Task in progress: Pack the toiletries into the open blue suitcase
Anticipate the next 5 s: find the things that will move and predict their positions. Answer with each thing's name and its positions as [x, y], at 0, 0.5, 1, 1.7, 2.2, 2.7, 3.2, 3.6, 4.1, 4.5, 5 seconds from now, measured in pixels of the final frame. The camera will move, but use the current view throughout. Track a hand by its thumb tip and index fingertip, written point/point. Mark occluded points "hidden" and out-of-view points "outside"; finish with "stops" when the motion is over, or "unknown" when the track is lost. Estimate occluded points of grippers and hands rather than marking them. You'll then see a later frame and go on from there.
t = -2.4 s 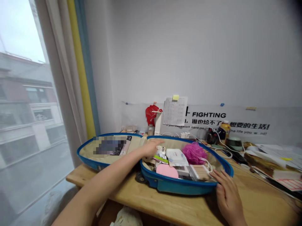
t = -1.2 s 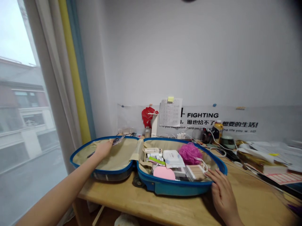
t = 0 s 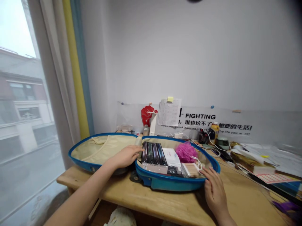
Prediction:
open blue suitcase: [142, 162] [141, 161] [154, 163] [174, 164] stops
pack of dark toothbrushes: [156, 157] [156, 157] [156, 157] [191, 162] [191, 159] [157, 140] [132, 148] [133, 148] [130, 145] stops
white flat packet: [172, 157] [172, 157] [172, 157] [172, 157] [172, 157] [172, 157] [172, 157] [172, 157] [212, 167] [216, 169] [138, 148]
left hand: [136, 156]/[143, 152] [104, 168]/[107, 167] [125, 171]/[128, 171] [138, 174]/[144, 169] [118, 167]/[121, 159] stops
right hand: [206, 181]/[199, 171] [201, 182]/[200, 180] [230, 184]/[231, 188] [204, 164]/[207, 162] [206, 159]/[207, 164] [173, 138]/[169, 135] [138, 144]/[139, 141] [141, 143]/[142, 140] [196, 155]/[198, 153] [201, 157]/[203, 155] [146, 155]/[144, 147]

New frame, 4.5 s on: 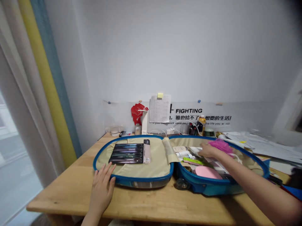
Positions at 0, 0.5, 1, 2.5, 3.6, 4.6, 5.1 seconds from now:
white flat packet: [212, 160] [133, 151] [115, 166] [122, 165] stops
pink oval sponge: [208, 173] [208, 173] [208, 173] [172, 145] [143, 168] stops
magenta bath pouf: [220, 147] [220, 147] [220, 147] [220, 147] [220, 147] [157, 127] [105, 153]
right hand: [196, 150]/[198, 148] [144, 157]/[141, 149] [117, 165]/[118, 167] [179, 144]/[177, 138] [143, 162]/[142, 160] [157, 127]/[158, 123] [104, 155]/[106, 147]

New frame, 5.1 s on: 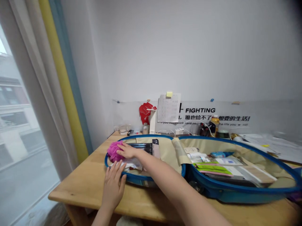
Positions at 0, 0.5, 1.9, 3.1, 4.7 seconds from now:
slim green sachet: [212, 168] [212, 168] [165, 147] [158, 162] [158, 162]
slim green and pink sachet: [215, 173] [215, 173] [215, 173] [208, 169] [164, 167]
right hand: [115, 153]/[116, 145] [173, 142]/[174, 143] [167, 147]/[163, 147] [218, 175]/[210, 169] [182, 151]/[183, 150]

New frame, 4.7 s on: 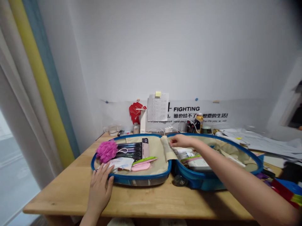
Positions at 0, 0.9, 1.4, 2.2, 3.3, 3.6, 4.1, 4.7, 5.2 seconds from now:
slim green sachet: [191, 159] [187, 159] [163, 152] [141, 164] [147, 165] stops
small gray tube with white cap: [187, 155] [187, 155] [187, 155] [187, 155] [184, 156] [184, 151] [146, 155] [147, 160] [147, 160]
right hand: [169, 148]/[171, 147] [197, 162]/[195, 161] [174, 155]/[171, 153] [147, 167]/[143, 168] [184, 158]/[184, 154] [187, 143]/[185, 142] [147, 155]/[148, 151] [166, 138]/[166, 136] [176, 149]/[174, 144]

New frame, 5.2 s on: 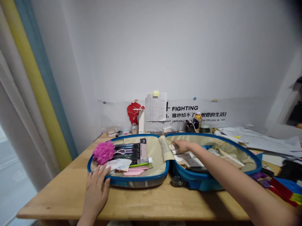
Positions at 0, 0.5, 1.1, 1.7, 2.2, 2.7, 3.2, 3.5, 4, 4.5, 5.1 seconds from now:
cream-colored tube: [173, 147] [174, 147] [152, 144] [147, 156] stops
small white bottle: [175, 152] [175, 152] [175, 152] [175, 152] [177, 151] [168, 136] [146, 150] [144, 151] stops
small white tube: hidden hidden hidden [183, 158] [183, 158] [183, 158] [183, 158] [183, 158] [182, 157] [182, 154] [148, 142]
right hand: [174, 149]/[173, 144] [174, 148]/[174, 145] [156, 144]/[155, 141] [165, 137]/[166, 134] [175, 152]/[175, 150] [168, 141]/[169, 139] [147, 150]/[147, 147] [160, 137]/[160, 135] [186, 155]/[186, 154] [185, 152]/[187, 153] [151, 142]/[152, 140]

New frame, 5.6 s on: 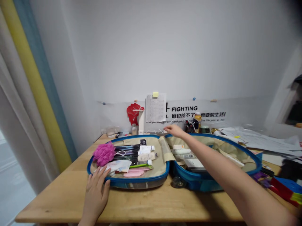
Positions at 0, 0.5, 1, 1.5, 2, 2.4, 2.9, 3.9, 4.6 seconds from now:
clear bottle with white cap: [185, 156] [183, 156] [183, 156] [184, 152] [146, 135] [120, 154] [125, 158] stops
pale green bottle: [182, 151] [182, 151] [182, 151] [182, 151] [182, 151] [182, 151] [182, 151] [179, 150] [124, 148]
right hand: [162, 134]/[163, 132] [186, 154]/[186, 153] [186, 156]/[186, 154] [186, 150]/[187, 149] [151, 132]/[151, 131] [123, 150]/[125, 149] [129, 151]/[130, 149] [181, 149]/[182, 148] [132, 149]/[132, 145]

